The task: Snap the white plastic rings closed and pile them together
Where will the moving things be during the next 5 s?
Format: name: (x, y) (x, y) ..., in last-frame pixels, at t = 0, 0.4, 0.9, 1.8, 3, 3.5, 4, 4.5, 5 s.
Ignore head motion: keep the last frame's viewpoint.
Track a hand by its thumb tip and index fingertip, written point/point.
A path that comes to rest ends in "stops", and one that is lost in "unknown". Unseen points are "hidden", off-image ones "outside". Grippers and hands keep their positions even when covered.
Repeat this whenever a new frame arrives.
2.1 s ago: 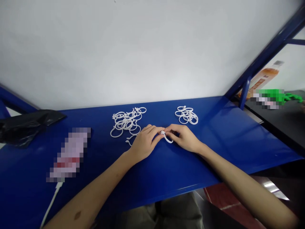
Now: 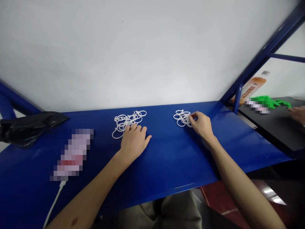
white plastic ring: (134, 142) (135, 141) (136, 141) (166, 142) hidden hidden hidden hidden hidden
left hand: (150, 135)/(145, 132) (147, 133)/(153, 132) (132, 129)/(138, 128) (167, 146)/(165, 145) (154, 132)/(150, 127) (164, 141)/(166, 138) (164, 144)/(161, 134) (166, 144)/(164, 139) (159, 135)/(160, 136)
right hand: (190, 116)/(190, 118) (190, 114)/(190, 117) (179, 119)/(179, 122) (165, 139)/(164, 139) (178, 118)/(176, 118) (185, 114)/(184, 114) (163, 136)/(162, 135) (166, 133)/(162, 139) (165, 134)/(162, 134)

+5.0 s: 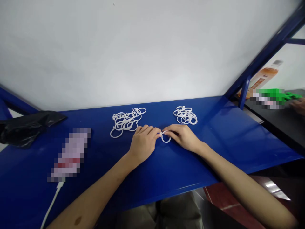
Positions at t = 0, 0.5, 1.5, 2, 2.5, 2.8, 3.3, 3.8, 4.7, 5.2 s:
white plastic ring: (166, 137) (166, 138) (166, 135) (193, 109) hidden hidden hidden hidden hidden hidden
white plastic ring: hidden hidden hidden hidden (145, 120) (155, 125) (162, 131) (162, 137) (164, 139) (164, 143)
white plastic ring: hidden hidden hidden hidden hidden hidden (159, 133) (154, 130) stops
left hand: (160, 133)/(160, 135) (156, 132)/(161, 136) (159, 132)/(158, 132) (143, 124)/(142, 122) (147, 123)/(147, 125) (157, 130)/(157, 132) (163, 136)/(162, 123) (153, 126)/(154, 123) (158, 132)/(161, 126) (155, 133)/(160, 128)
right hand: (166, 133)/(162, 132) (165, 134)/(159, 134) (166, 131)/(160, 130) (195, 106)/(193, 106) (193, 108)/(191, 110) (186, 110)/(183, 108) (166, 130)/(166, 134) (166, 134)/(158, 131) (165, 134)/(164, 135) (165, 138)/(164, 141)

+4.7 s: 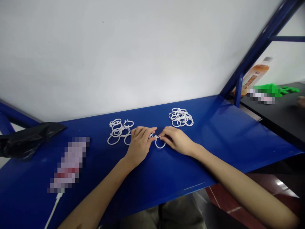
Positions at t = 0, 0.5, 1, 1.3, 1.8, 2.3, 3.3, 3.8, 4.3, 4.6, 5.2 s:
white plastic ring: (160, 142) (160, 146) (163, 135) (192, 110) hidden hidden hidden hidden hidden hidden hidden
white plastic ring: (150, 133) (150, 132) (150, 132) (149, 132) (153, 134) (158, 132) (159, 141) (165, 131) hidden hidden hidden
left hand: (154, 136)/(157, 130) (151, 137)/(156, 132) (155, 135)/(153, 129) (151, 139)/(150, 139) (153, 140)/(152, 139) (152, 135)/(154, 132) (148, 136)/(153, 140) (155, 137)/(154, 131) (150, 137)/(152, 137) stops
right hand: (161, 138)/(161, 139) (160, 141)/(161, 145) (165, 131)/(161, 131) (194, 109)/(192, 108) (194, 112)/(192, 112) (180, 113)/(181, 108) (155, 147)/(155, 139) (167, 125)/(165, 125) (178, 110)/(178, 110) (167, 119)/(166, 119) (159, 132)/(157, 129)

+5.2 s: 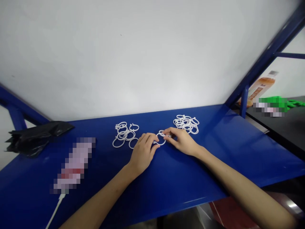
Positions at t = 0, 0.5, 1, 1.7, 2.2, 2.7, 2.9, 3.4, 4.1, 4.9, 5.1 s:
white plastic ring: (160, 139) (159, 140) (156, 146) (159, 142) (157, 144) (157, 142) (158, 146) (162, 146) (175, 129) hidden hidden
white plastic ring: (163, 134) (155, 135) (151, 136) (146, 136) (143, 136) (143, 136) (143, 136) (143, 136) (148, 140) (154, 144) (156, 142)
left hand: (158, 143)/(159, 142) (154, 141)/(153, 138) (156, 144)/(155, 135) (160, 144)/(162, 146) (158, 146)/(159, 142) (157, 140)/(157, 135) (159, 141)/(157, 139) (158, 139)/(159, 140) (158, 141)/(155, 136) (160, 147)/(153, 139) (158, 147)/(153, 144)
right hand: (164, 138)/(163, 135) (163, 142)/(162, 143) (159, 145)/(158, 147) (165, 139)/(162, 138) (164, 142)/(161, 143) (163, 146)/(162, 145) (157, 154)/(160, 147) (163, 140)/(162, 142) (177, 124)/(173, 125) (199, 120)/(198, 118) (200, 119)/(198, 118)

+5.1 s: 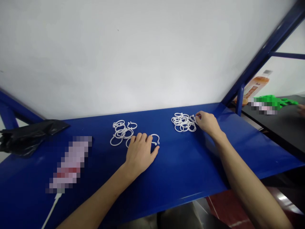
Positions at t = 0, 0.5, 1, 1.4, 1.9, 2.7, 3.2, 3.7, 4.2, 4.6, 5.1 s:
white plastic ring: (154, 140) (157, 142) (161, 142) (166, 145) (165, 145) (184, 119) hidden hidden hidden hidden hidden
white plastic ring: (132, 126) (132, 126) (132, 126) (132, 126) (132, 126) (132, 126) (132, 126) (132, 126) (140, 131) (146, 134) (154, 141)
white plastic ring: (116, 140) (116, 140) (116, 140) (116, 140) (116, 140) (116, 140) (116, 140) (116, 140) (116, 140) (121, 139) (125, 139)
left hand: (157, 145)/(151, 142) (157, 145)/(156, 147) (158, 142)/(158, 144) (160, 142)/(162, 142) (156, 143)/(157, 145) (160, 146)/(160, 141) (160, 148)/(161, 143) (160, 148)/(161, 143) (142, 130)/(139, 123) (151, 138)/(152, 136) (158, 145)/(157, 133)
right hand: (197, 117)/(196, 116) (193, 113)/(193, 112) (162, 138)/(157, 138) (162, 141)/(159, 143) (162, 141)/(160, 143) (182, 116)/(179, 115) (192, 112)/(190, 112) (203, 119)/(202, 119) (204, 119)/(203, 120) (193, 113)/(192, 113) (194, 113)/(193, 114)

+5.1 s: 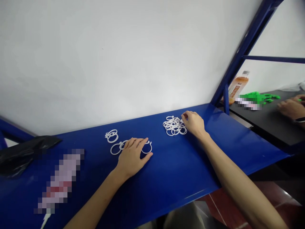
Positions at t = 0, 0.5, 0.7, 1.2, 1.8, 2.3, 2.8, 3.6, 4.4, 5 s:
white plastic ring: (146, 148) (146, 147) (150, 148) (150, 155) (155, 139) (179, 118) hidden hidden hidden hidden
white plastic ring: hidden hidden hidden hidden hidden hidden hidden (137, 152) (144, 148) (149, 139)
white plastic ring: hidden hidden (123, 158) (123, 158) (123, 158) hidden hidden hidden (138, 151) (139, 147)
white plastic ring: (116, 149) (116, 149) (116, 149) (116, 149) (116, 149) (116, 149) (119, 150) (119, 151) (124, 148) hidden
left hand: (150, 151)/(149, 139) (151, 148)/(148, 138) (152, 150)/(151, 139) (147, 145)/(146, 150) (146, 143)/(147, 138) (145, 148)/(147, 143) (143, 152)/(147, 144) (136, 159)/(145, 144) (144, 153)/(148, 140) (145, 146)/(144, 135)
right hand: (183, 116)/(183, 117) (155, 140)/(156, 139) (152, 145)/(154, 148) (150, 150)/(149, 152) (156, 134)/(155, 135) (181, 115)/(178, 115) (181, 115)/(178, 115) (178, 114)/(176, 114) (148, 149)/(148, 148) (151, 143)/(149, 143)

